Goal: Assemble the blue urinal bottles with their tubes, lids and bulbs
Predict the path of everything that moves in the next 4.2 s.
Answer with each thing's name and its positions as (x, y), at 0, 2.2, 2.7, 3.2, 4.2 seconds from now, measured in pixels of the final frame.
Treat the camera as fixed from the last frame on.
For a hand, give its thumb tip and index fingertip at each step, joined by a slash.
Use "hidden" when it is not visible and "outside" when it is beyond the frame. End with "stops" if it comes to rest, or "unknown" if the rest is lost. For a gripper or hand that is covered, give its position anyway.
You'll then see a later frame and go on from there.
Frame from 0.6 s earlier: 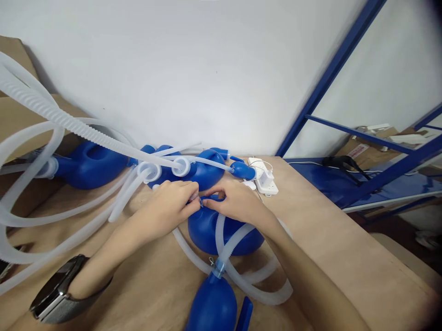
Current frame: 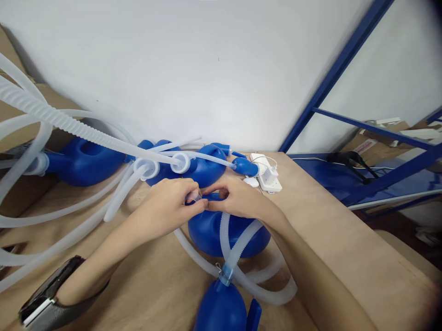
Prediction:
blue urinal bottle: (228, 230) (242, 210) (242, 218) (242, 231) (242, 231)
blue urinal funnel cup with handle: (221, 308) (183, 293) (235, 199) (231, 187) (225, 223)
translucent white lid with strap: hidden hidden hidden (196, 279) (181, 211)
white corrugated tube: (266, 295) (282, 230) outside outside outside
left hand: (201, 199)/(184, 202) (189, 211)/(191, 211) unknown
right hand: (202, 206)/(201, 196) (201, 320)/(179, 281) (235, 233)/(216, 180) (231, 214)/(219, 176) (215, 246)/(198, 192)

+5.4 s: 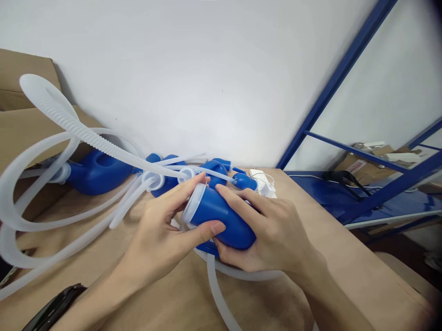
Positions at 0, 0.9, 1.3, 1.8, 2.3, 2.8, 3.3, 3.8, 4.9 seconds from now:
blue urinal funnel cup with handle: (222, 218) (235, 208) (247, 192) (238, 196) (240, 201) (245, 206) (254, 215) (247, 202) (251, 201)
translucent white lid with strap: (193, 205) (210, 189) (224, 174) (216, 180) (220, 187) (225, 191) (229, 200) (222, 181) (228, 185)
white corrugated tube: (221, 302) (219, 299) (211, 295) (211, 296) (211, 298) (216, 299) (223, 302) (212, 297) (223, 305)
left hand: (225, 219)/(208, 175) (213, 219)/(214, 167) (217, 220)/(214, 172) (207, 211)/(209, 188) (214, 222)/(209, 200) (224, 231)/(222, 198) (229, 239)/(205, 203) (223, 230)/(204, 186) (233, 241)/(205, 191)
right hand: (220, 228)/(217, 188) (225, 224)/(219, 169) (237, 212)/(236, 157) (226, 223)/(223, 162) (211, 241)/(221, 172) (229, 247)/(226, 165) (232, 254)/(231, 164) (224, 230)/(238, 158) (239, 244)/(236, 158)

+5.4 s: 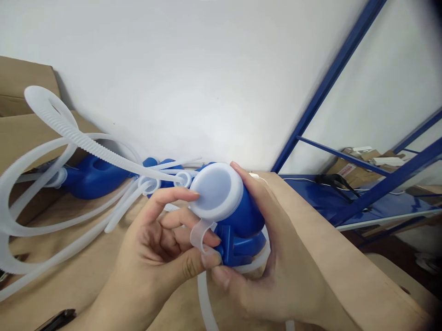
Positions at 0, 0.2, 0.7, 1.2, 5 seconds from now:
blue urinal bottle: (245, 252) (245, 252) (245, 252) (245, 252) (234, 258)
blue urinal funnel cup with handle: (236, 208) (234, 211) (232, 216) (234, 221) (274, 300)
translucent white lid with strap: (215, 191) (212, 196) (207, 201) (207, 210) hidden
white corrugated tube: (205, 302) (204, 302) (207, 304) (203, 308) (259, 223)
left hand: (216, 250)/(195, 198) (217, 253)/(194, 203) (223, 241)/(188, 188) (227, 246)/(213, 195) (208, 281)/(222, 219)
right hand: (217, 253)/(227, 165) (223, 252)/(225, 167) (218, 255)/(218, 172) (217, 256)/(218, 172) (273, 237)/(229, 180)

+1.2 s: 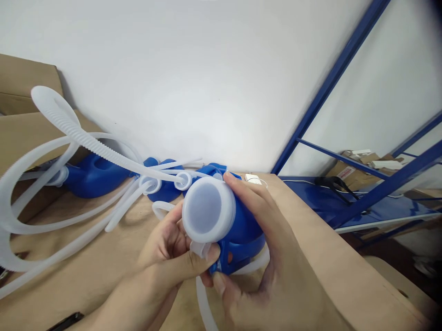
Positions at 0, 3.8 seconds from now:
blue urinal bottle: (243, 255) (234, 258)
blue urinal funnel cup with handle: (235, 221) (273, 299)
white corrugated tube: (204, 305) (259, 223)
left hand: (228, 245)/(214, 195) (209, 280)/(224, 218)
right hand: (218, 255)/(220, 173) (273, 237)/(230, 181)

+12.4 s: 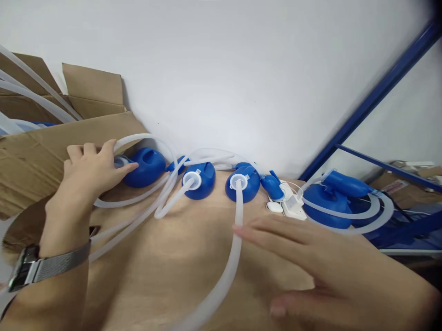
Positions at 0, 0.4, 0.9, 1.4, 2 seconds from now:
white corrugated tube: (224, 280) (235, 230) (194, 21) (359, 234) (305, 263)
left hand: (136, 157)/(114, 143) (162, 173)/(150, 156) (195, 213)/(200, 177) (153, 177)/(137, 158) (157, 170)/(128, 161)

